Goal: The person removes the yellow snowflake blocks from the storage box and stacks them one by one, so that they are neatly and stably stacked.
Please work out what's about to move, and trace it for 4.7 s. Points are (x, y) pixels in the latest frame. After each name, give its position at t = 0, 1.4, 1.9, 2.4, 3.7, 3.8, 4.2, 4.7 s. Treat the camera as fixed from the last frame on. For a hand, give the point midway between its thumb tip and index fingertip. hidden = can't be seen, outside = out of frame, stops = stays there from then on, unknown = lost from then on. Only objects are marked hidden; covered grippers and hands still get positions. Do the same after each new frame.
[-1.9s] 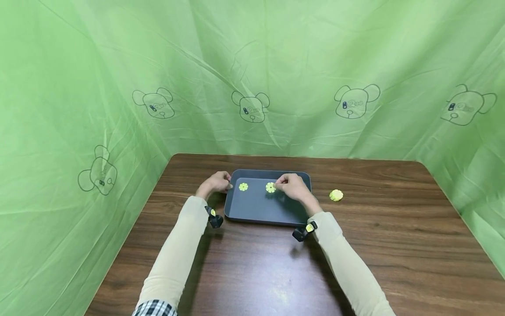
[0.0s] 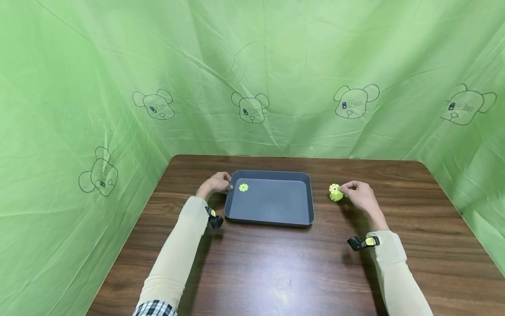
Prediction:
yellow snowflake block: (244, 187) (244, 187) (244, 187) (244, 187) (244, 188) (246, 188) (251, 191) (259, 190)
right hand: (342, 189) (332, 179) (296, 179) (266, 185) (243, 189) (245, 189) (252, 190) (262, 188)

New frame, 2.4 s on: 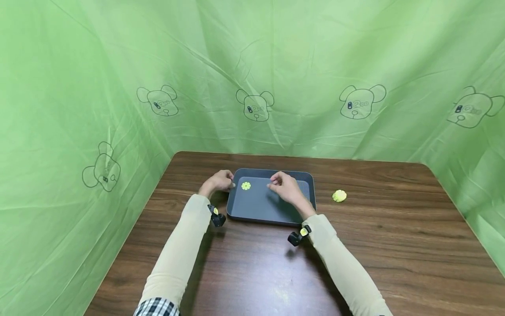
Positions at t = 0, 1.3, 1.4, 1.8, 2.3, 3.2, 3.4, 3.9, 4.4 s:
yellow snowflake block: (246, 185) (247, 186) (249, 187) (254, 189) (262, 189) (289, 183) (296, 183) (316, 184) (341, 188)
right hand: (269, 183) (246, 187) (247, 188) (255, 188) (265, 186) (293, 182) (301, 181) (323, 183) (347, 188)

